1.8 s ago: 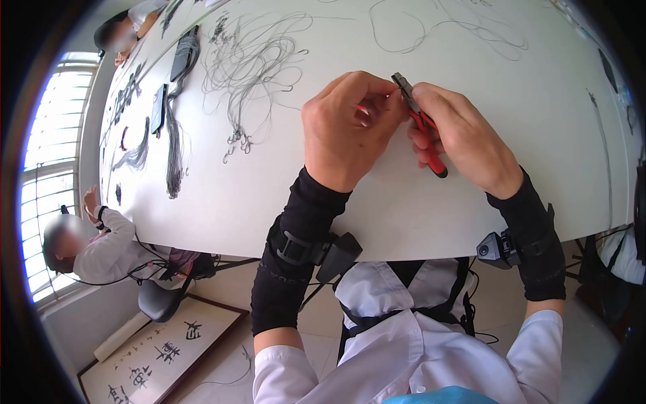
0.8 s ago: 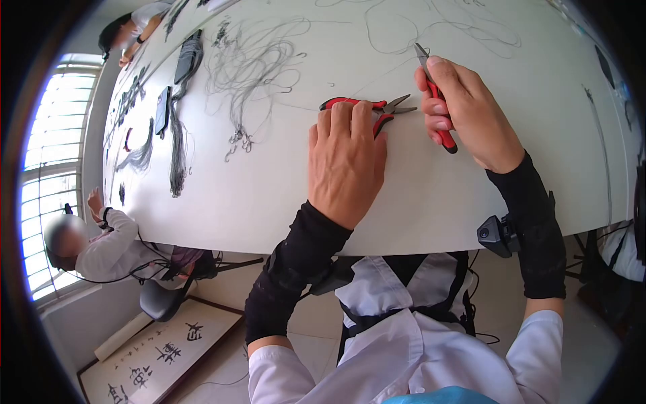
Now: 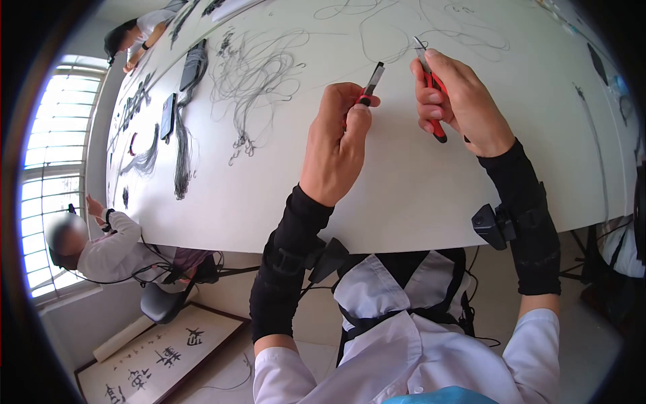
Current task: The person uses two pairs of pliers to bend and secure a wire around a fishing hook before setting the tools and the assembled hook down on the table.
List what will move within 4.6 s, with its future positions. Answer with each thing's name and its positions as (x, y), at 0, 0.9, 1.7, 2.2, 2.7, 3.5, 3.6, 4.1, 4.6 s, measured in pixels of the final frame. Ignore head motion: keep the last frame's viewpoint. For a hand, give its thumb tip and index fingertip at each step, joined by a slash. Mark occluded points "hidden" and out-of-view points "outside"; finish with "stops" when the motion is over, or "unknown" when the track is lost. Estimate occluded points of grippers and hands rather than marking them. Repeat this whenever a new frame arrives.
red-handled flat-nose pliers: (430, 83) (424, 85) (419, 91) (436, 87) (441, 81) (458, 62) (460, 61) (452, 64) (444, 68)
red-handled spring pliers: (364, 100) (401, 88) (398, 94) (383, 100) (401, 105) (392, 113) (393, 114) (388, 124) (388, 124)
fishing hook with wire leader: (421, 44) (416, 48) (410, 54) (379, 51) (408, 62) (423, 50) (424, 52) (413, 65) (409, 69)
left hand: (357, 105)/(364, 97) (393, 60)/(408, 100) (386, 65)/(410, 101) (368, 64)/(391, 96) (393, 73)/(411, 109) (407, 120)/(392, 111) (410, 117)/(394, 98) (389, 71)/(390, 61) (399, 76)/(399, 70)
right hand: (431, 51)/(424, 84) (424, 56)/(416, 87) (423, 61)/(412, 93) (430, 50)/(422, 78) (427, 51)/(409, 74) (434, 47)/(427, 57) (433, 48)/(427, 59) (422, 62)/(429, 78) (416, 67)/(417, 80)

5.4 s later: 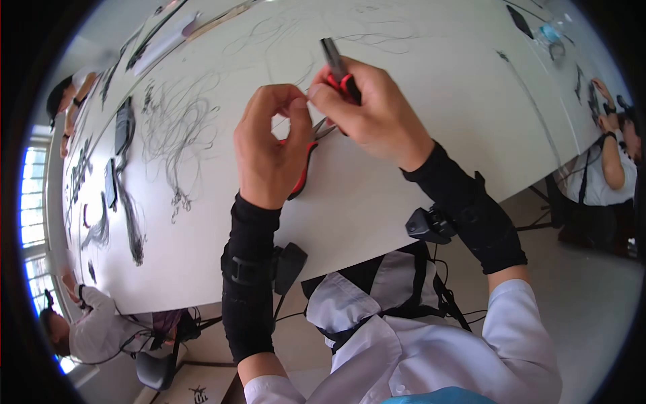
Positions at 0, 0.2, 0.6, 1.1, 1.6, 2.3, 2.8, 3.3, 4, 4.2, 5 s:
red-handled flat-nose pliers: (343, 83) (349, 91) (568, 102) (633, 199) (527, 48) (494, 45) (374, 85) (309, 125) (289, 138) (293, 136) (301, 133)
fishing hook with wire leader: (308, 98) (313, 97) (578, 90) hidden (518, 47) hidden hidden hidden hidden hidden hidden
fishing hook with wire leader: hidden hidden hidden hidden hidden hidden (181, 203) (176, 205) (254, 150) (265, 146) (273, 149)
left hand: (300, 102)/(297, 97) (305, 103)/(313, 104) (296, 109)/(291, 111) (382, 193)/(386, 190) (322, 179)/(329, 171) (172, 223)/(171, 217) (184, 212)/(181, 210) (171, 210)/(176, 206) (237, 160)/(229, 148) (259, 157)/(251, 144) (268, 159)/(269, 157)
right hand: (315, 93)/(320, 97) (321, 100)/(329, 99) (584, 79)/(578, 87) unknown

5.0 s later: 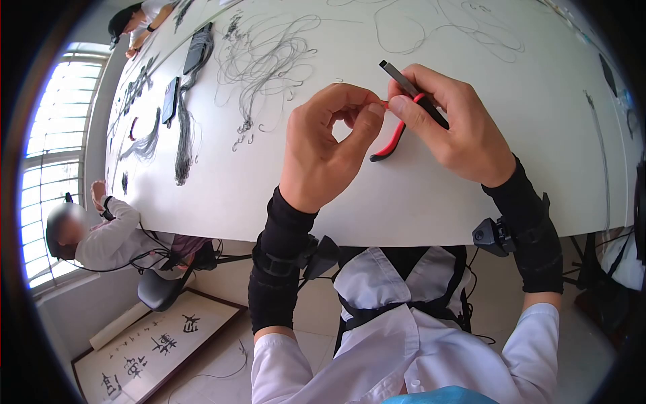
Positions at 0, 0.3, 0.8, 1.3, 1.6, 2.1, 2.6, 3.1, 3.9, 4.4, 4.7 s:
red-handled flat-nose pliers: (419, 98) (421, 99) (421, 98) (420, 99) (421, 103) (426, 112) (424, 98) (425, 95) (435, 87) stops
fishing hook with wire leader: (385, 103) (386, 105) (386, 103) (389, 102) (390, 102) (393, 104) (393, 102) (392, 102) (395, 80) (403, 87) (399, 88)
left hand: (376, 111)/(374, 110) (374, 111)/(377, 108) (374, 114)/(371, 104) (375, 111)/(378, 100) (375, 110)/(380, 100) (377, 113)/(384, 106) (379, 112)/(381, 105) (375, 111)/(378, 103) (387, 93)/(383, 89) (396, 102)/(392, 94) (394, 99)/(392, 96)
right hand: (392, 105)/(400, 104) (396, 104)/(404, 101) (397, 105)/(403, 107) (401, 98)/(400, 110) (403, 96)/(403, 123) (404, 98)/(413, 127) (405, 99)/(408, 109) (402, 99)/(409, 106) (403, 86)/(403, 87) (409, 88)/(408, 92) (408, 85)/(408, 89)

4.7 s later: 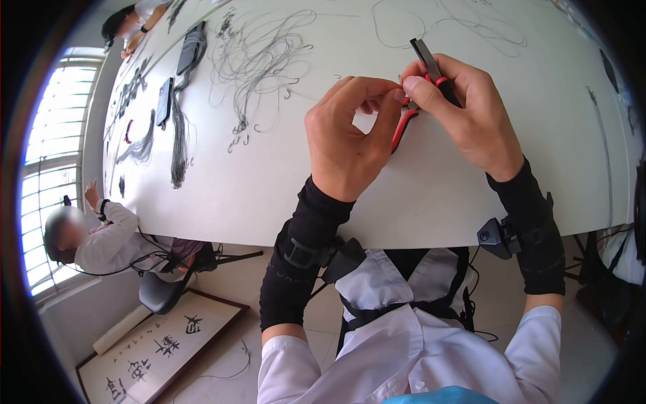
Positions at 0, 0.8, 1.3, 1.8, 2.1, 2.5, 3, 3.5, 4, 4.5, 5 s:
red-handled flat-nose pliers: (440, 81) (437, 87) (442, 89) (429, 90) (438, 78) (435, 86) (413, 88) (411, 90) (410, 91) (416, 93) (451, 70)
fishing hook with wire leader: (402, 84) (406, 82) (399, 87) (393, 82) (393, 80) (385, 78) (384, 75) (383, 76) (384, 76) (388, 80) (427, 34)
left hand: (396, 96)/(394, 92) (394, 94)/(395, 75) (381, 89)/(384, 77) (376, 84)/(377, 75) (376, 83)/(375, 73) (368, 81)/(366, 68) (369, 82)/(367, 69) (371, 82)/(367, 71) (373, 82)/(369, 71) (375, 82)/(374, 72) (399, 129)/(397, 98)
right hand: (412, 80)/(411, 85) (412, 89)/(413, 91) (438, 67)/(424, 77) (430, 78)/(414, 82) (451, 46)/(406, 62) (443, 60)/(409, 80) (412, 75)/(406, 88) (411, 79)/(406, 89) (410, 81)/(407, 89) (407, 85)/(417, 100) (446, 42)/(441, 76)

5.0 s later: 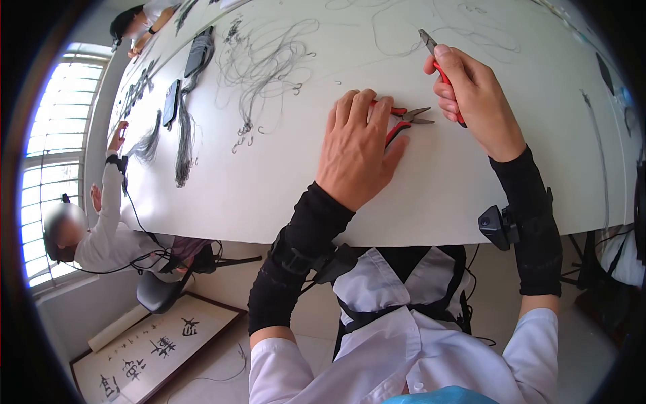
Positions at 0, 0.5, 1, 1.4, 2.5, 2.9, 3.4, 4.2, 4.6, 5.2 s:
red-handled flat-nose pliers: (443, 76) (455, 62) (449, 64) (443, 67) (439, 72) (439, 73) (442, 73) (466, 65) (452, 70) (446, 73)
red-handled spring pliers: (394, 119) (410, 91) (422, 78) (419, 74) (409, 80) (405, 80) (408, 83) (401, 96) (409, 116) (409, 116)
fishing hook with wire leader: (421, 42) (437, 27) (433, 32) (426, 32) (428, 40) (427, 41) (428, 39) (454, 26) (436, 33) (423, 55)
left hand: (395, 132)/(393, 102) (403, 82)/(409, 97) (407, 55)/(427, 87) (406, 53)/(428, 90) (395, 58)/(427, 86) (389, 58)/(418, 93) (386, 66)/(423, 81) (412, 109)/(398, 85) (409, 75)/(401, 53) (412, 59)/(409, 54)
right hand: (437, 49)/(433, 81) (456, 35)/(441, 63) (450, 39)/(438, 69) (443, 40)/(432, 71) (440, 48)/(443, 87) (440, 50)/(443, 84) (441, 49)/(446, 79) (466, 32)/(465, 74) (451, 40)/(450, 85) (440, 49)/(427, 79)

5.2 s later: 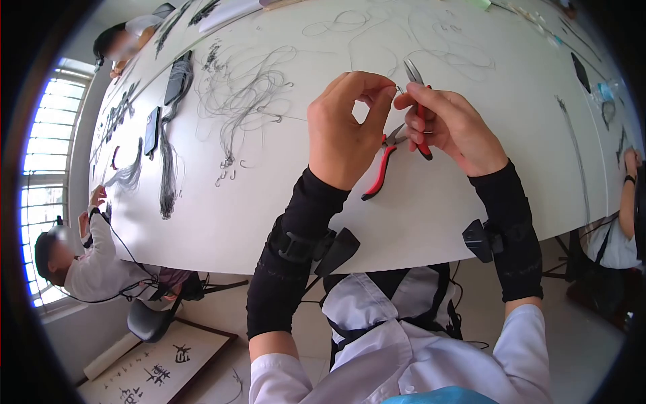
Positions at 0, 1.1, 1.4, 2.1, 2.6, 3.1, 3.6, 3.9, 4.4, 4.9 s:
red-handled flat-nose pliers: (421, 105) (430, 94) (428, 96) (433, 91) (481, 93) hidden (622, 160) (575, 95) (570, 108) (494, 92)
fishing hook with wire leader: (399, 89) (407, 99) (408, 101) (405, 99) (458, 93) hidden (617, 157) (562, 101) hidden hidden
left hand: (388, 93)/(386, 88) (392, 109)/(398, 101) (393, 108)/(400, 100) (395, 105)/(392, 99) (389, 104)/(394, 99) (433, 177)/(440, 176) (427, 170)/(439, 165) (415, 150)/(424, 143) (307, 274)/(357, 261) outside
right hand: (416, 82)/(403, 111) (418, 93)/(413, 111) (418, 94)/(414, 113) (410, 92)/(413, 107) (466, 90)/(461, 109) unknown

